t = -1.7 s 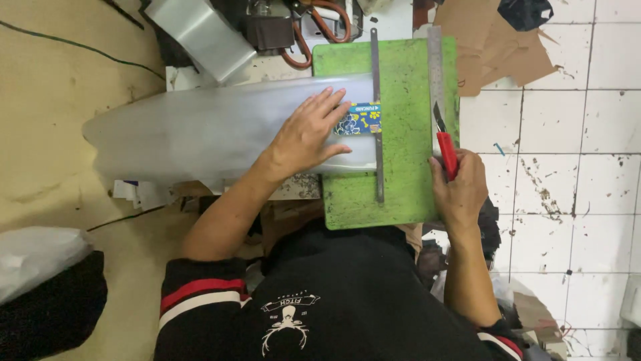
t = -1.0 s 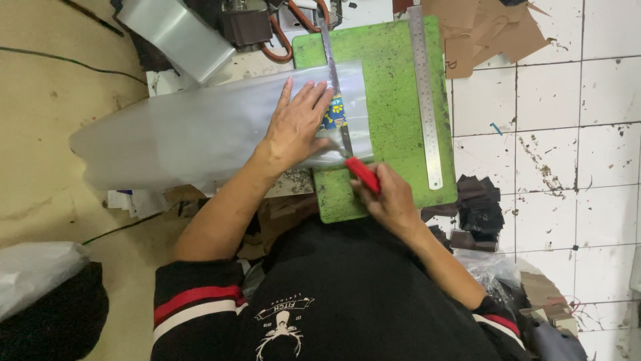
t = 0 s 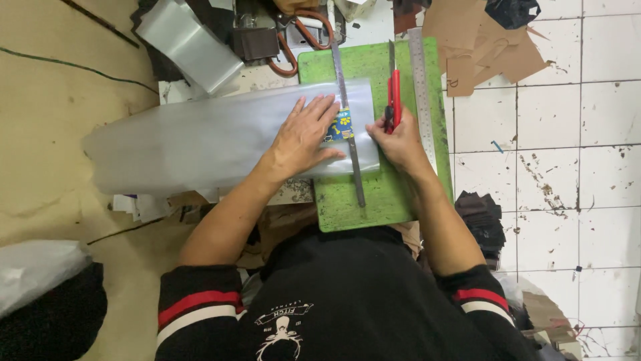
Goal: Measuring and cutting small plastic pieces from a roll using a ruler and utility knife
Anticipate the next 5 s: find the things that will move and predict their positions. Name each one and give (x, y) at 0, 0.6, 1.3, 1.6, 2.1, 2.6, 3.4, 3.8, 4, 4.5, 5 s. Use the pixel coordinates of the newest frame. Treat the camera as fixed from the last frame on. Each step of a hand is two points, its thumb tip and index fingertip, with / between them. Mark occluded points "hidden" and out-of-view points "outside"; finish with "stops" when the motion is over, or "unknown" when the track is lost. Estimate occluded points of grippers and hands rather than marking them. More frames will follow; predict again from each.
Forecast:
long translucent plastic sheet: (230, 140) (273, 137) stops
red utility knife: (395, 90) (447, 89) (385, 187) (445, 161) (579, 156) (571, 136) (541, 119) (541, 119) (540, 119) (540, 117) (564, 63)
silver steel ruler: (423, 108) (423, 108) (423, 108) (423, 108) (493, 100) (468, 158) (460, 157) (460, 157) (461, 156) (461, 155) (464, 107)
thin dark metal strip: (349, 124) (401, 117) (377, 122) stops
blue patterned card: (337, 126) (383, 122) (366, 128) (365, 128) (365, 130) (366, 129) (372, 126) stops
left hand: (342, 159)/(339, 105) (364, 155)/(371, 105) (364, 155)/(376, 99) (364, 154)/(379, 101) (370, 155)/(379, 103) (382, 165)/(377, 102) (386, 163)/(376, 94) (384, 165)/(376, 94) stops
right hand: (367, 125)/(383, 118) (422, 121)/(437, 116) (382, 194)/(395, 193) (424, 177)/(452, 175) (521, 160)/(542, 160) (538, 147)/(559, 158) (518, 138)/(555, 144) (518, 137)/(554, 142) (518, 136)/(556, 142) (517, 135)/(552, 141) (533, 86)/(568, 92)

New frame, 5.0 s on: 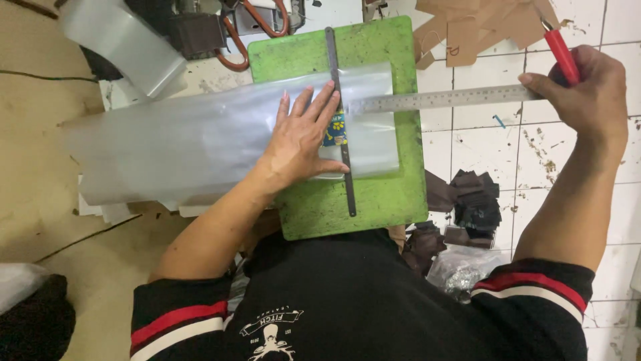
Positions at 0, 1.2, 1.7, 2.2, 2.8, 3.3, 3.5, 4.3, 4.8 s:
red utility knife: (560, 50) (540, 23) (541, 25) (539, 116) (535, 115) (534, 114) (535, 114) (532, 115) (495, 167)
silver steel ruler: (446, 98) (437, 80) (438, 81) (440, 153) (440, 153) (441, 153) (442, 152) (440, 154) (405, 111)
right hand: (522, 78)/(562, 87) (510, 55)/(553, 56) (511, 56)/(555, 58) (511, 136)/(544, 142) (507, 135)/(547, 143) (506, 135)/(546, 142) (507, 135)/(545, 142) (507, 135)/(545, 144) (458, 178)/(465, 176)

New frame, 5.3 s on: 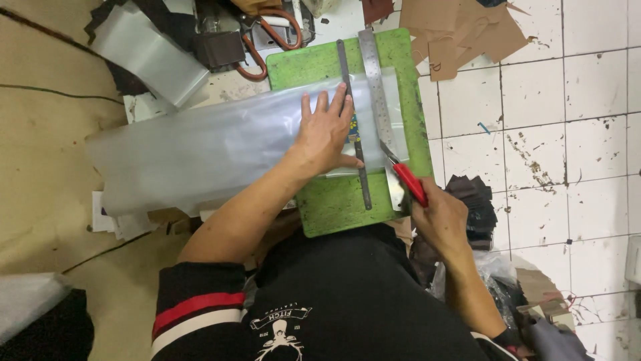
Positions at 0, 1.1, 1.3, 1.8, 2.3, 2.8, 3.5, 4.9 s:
long translucent plastic sheet: (245, 146) (245, 146) (245, 146) (245, 146) (245, 146) (245, 146) (245, 146) (220, 150)
red utility knife: (406, 178) (362, 96) (361, 97) (367, 142) (375, 193) (386, 144) (359, 95) (380, 163)
silver steel ruler: (382, 120) (377, 104) stops
thin dark metal strip: (355, 124) (347, 97) (346, 99) (349, 107) (355, 116) (353, 117) (349, 109) (351, 118)
left hand: (356, 169)/(348, 100) (357, 127)/(353, 94) (354, 126)/(352, 95) (361, 168)/(352, 96) (361, 167)/(350, 94) (363, 167)/(351, 95) (359, 161)/(351, 95) (317, 137)/(303, 80)
right hand: (413, 197)/(414, 189) (354, 120)/(365, 86) (355, 122)/(364, 88) (366, 172)/(373, 136) (374, 229)/(383, 194) (382, 176)/(394, 137) (360, 124)/(362, 89) (368, 189)/(384, 152)

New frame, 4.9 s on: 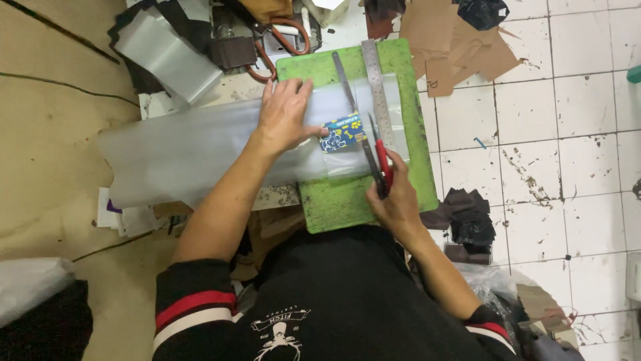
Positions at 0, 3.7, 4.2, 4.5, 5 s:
red utility knife: (383, 158) (367, 132) (371, 137) (390, 152) (397, 158)
right hand: (371, 185)/(387, 147) (366, 148)/(375, 126) (370, 151)/(381, 133) (376, 171)/(403, 153) (389, 179)/(410, 164)

